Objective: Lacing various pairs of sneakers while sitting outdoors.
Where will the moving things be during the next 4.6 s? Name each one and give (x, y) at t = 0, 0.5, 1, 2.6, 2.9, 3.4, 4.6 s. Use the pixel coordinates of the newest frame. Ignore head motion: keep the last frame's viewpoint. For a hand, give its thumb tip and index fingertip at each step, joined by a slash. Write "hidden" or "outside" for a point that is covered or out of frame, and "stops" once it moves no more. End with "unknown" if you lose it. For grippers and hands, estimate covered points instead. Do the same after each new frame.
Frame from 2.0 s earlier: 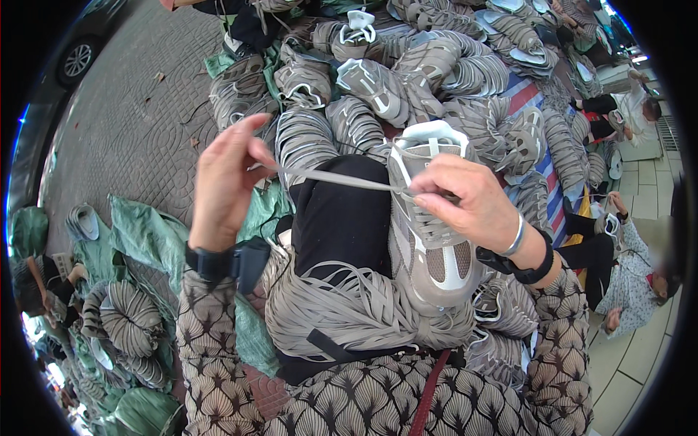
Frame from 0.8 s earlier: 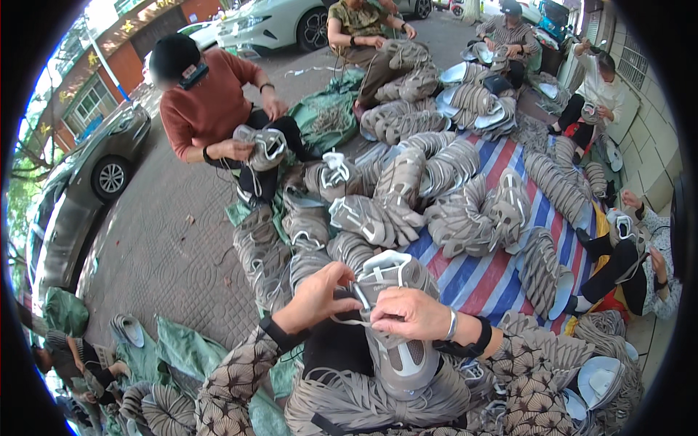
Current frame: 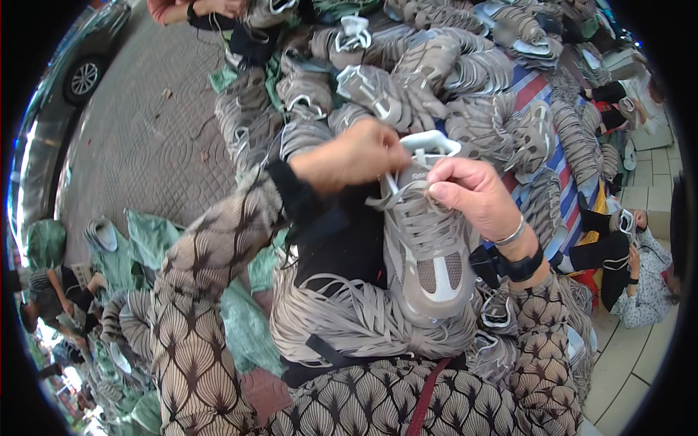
stack of laced grey sneaker uppers: (430, 231) (419, 239) (422, 234) (418, 227) (402, 216) (405, 219) (401, 211)
flat grey shoelace: (401, 191) (383, 186) (403, 183) (421, 213) (397, 201) (399, 204) (393, 203)
left hand: (400, 157)/(389, 162) (338, 126)/(330, 128) (373, 175)/(379, 163) (380, 227)/(391, 197) outside unknown
right hand: (431, 192)/(426, 194) (414, 219)/(409, 213) (413, 194)/(411, 193) (470, 193)/(459, 179) (454, 222)/(450, 201) (454, 225)/(455, 203) (453, 165)/(437, 161)

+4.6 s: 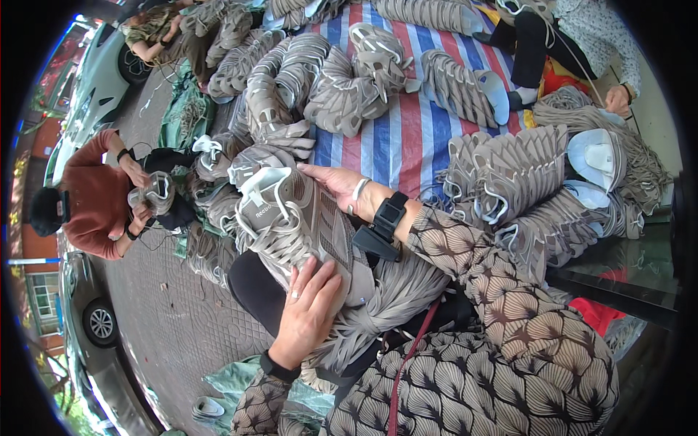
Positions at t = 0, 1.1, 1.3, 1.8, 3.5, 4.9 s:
stack of laced grey sneaker uppers: (300, 229) (422, 188) (416, 187) (415, 85) (382, 167) (382, 167)
bundle of grey shoelaces: (387, 305) (387, 305) (387, 305) (387, 305) (420, 295) (402, 322)
left hand: (327, 308)/(340, 278) (238, 288)/(227, 264) (242, 290)/(231, 266) (254, 267)/(247, 241) (393, 356)/(354, 298) (378, 398)/(361, 377)
right hand: (302, 163)/(294, 172) (421, 237)/(419, 214) (414, 230)/(410, 210) (431, 118)/(426, 108) (437, 237)/(437, 239) (318, 107)/(309, 83)

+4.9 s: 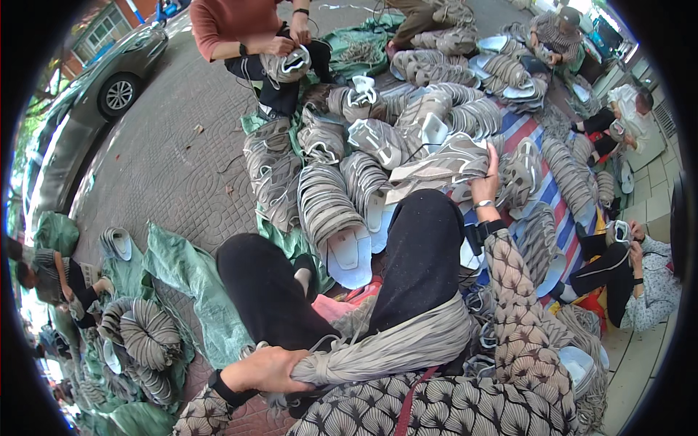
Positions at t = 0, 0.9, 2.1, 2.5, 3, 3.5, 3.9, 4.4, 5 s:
stack of grey Reebok sneaker uppers: (438, 169) (413, 188) (383, 248) (386, 243) (379, 243) (372, 248) (370, 231) (370, 242) (363, 223)
bundle of grey shoelaces: (387, 351) (361, 337) stops
left hand: (312, 391)/(309, 362) (382, 265)/(387, 189) (392, 206)/(377, 145) (392, 193)/(392, 155) (380, 194)/(369, 168) (339, 219)/(335, 200) (333, 201)/(337, 181) (336, 221)/(334, 197) (329, 214)/(322, 175)
right hand: (474, 162)/(487, 143) (431, 190)/(429, 172) (401, 184)/(392, 169) (413, 157)/(404, 166) (367, 144)/(369, 158) (353, 188)/(353, 195) (390, 163)/(382, 166) (373, 245)/(359, 235) (377, 269)/(367, 262)

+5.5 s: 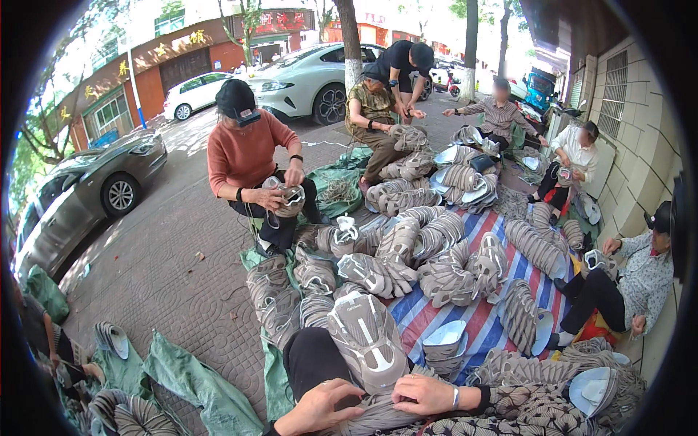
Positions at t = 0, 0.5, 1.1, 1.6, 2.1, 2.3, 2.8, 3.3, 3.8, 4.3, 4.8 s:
bundle of grey shoelaces: (376, 416) (398, 411) (388, 408) stops
flat grey shoelace: hidden (393, 396) (482, 306) (428, 297) (396, 302) (397, 302) (374, 357) (359, 368) (374, 366) (374, 364) (365, 365)
left hand: (366, 412)/(367, 395) (379, 425)/(379, 411) (380, 413)/(387, 423) (212, 405)/(238, 425) (201, 356)/(216, 374) (241, 337)/(249, 352) (373, 372)/(372, 372) (369, 384)/(366, 382) (381, 378)/(375, 378) (378, 376)/(371, 377) (367, 379)/(358, 380)
right hand: (397, 408)/(399, 401) (400, 395)/(404, 392) (563, 192)/(556, 180) (584, 157)/(584, 155) (564, 209)/(565, 207) (539, 236)/(539, 234) (371, 366)/(360, 370) (364, 371)/(357, 368) (376, 369)/(373, 372) (380, 371)/(380, 373) (369, 362)/(370, 360)

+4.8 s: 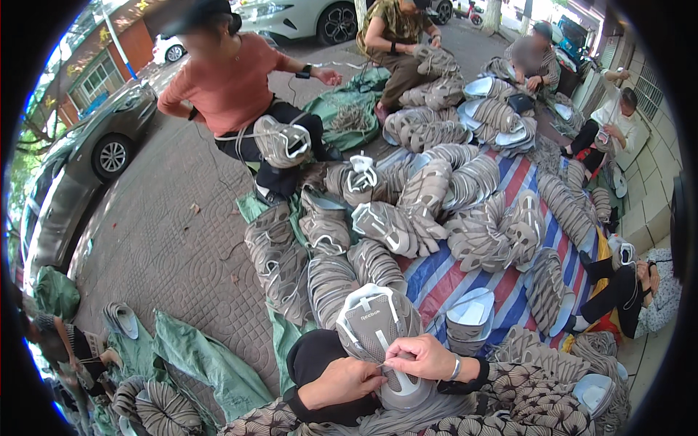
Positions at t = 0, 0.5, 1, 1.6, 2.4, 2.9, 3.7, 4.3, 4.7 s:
stack of grey Reebok sneaker uppers: (382, 340) (387, 350) (382, 339) (375, 303) (390, 313) (404, 315) (407, 314) (398, 311) (387, 303)
flat grey shoelace: (384, 366) (391, 372) (391, 367) (394, 353) (398, 350) (404, 355) (402, 354) (396, 355) (394, 343)
left hand: (385, 382)/(374, 380) (391, 388)/(375, 389) (390, 385)/(378, 383) (395, 372)/(378, 375) (383, 355)/(376, 351) (392, 360)/(382, 355) (394, 360)/(383, 356) (389, 360)/(379, 358) (385, 348)/(378, 344)
right hand: (389, 366)/(390, 362) (399, 368)/(398, 366) (395, 363)/(394, 360) (392, 347)/(391, 347) (415, 341)/(417, 335) (418, 348)/(421, 344) (417, 347)/(417, 342) (405, 348)/(409, 341) (404, 335)/(406, 329)

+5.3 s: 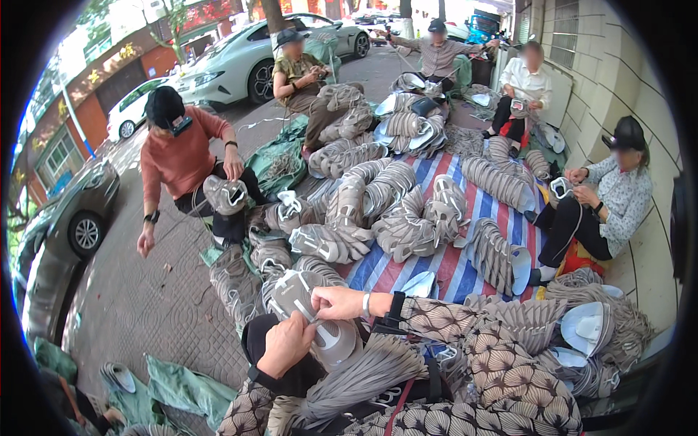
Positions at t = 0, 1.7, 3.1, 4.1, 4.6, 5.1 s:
stack of grey Reebok sneaker uppers: (314, 314) (373, 316) (356, 307) (338, 326) (337, 332) (325, 340)
flat grey shoelace: (314, 322) (340, 318) (322, 320) (322, 316) (318, 316) (318, 331)
left hand: (312, 327)/(300, 328) outside (306, 332)/(303, 332) (307, 334)/(306, 334) (305, 334)/(302, 335) (308, 344)/(302, 344)
right hand: (320, 319)/(317, 309) (558, 215)/(558, 217) (351, 317)/(352, 314) (339, 304)/(341, 309) (334, 304)/(338, 310) (331, 324)/(336, 322)

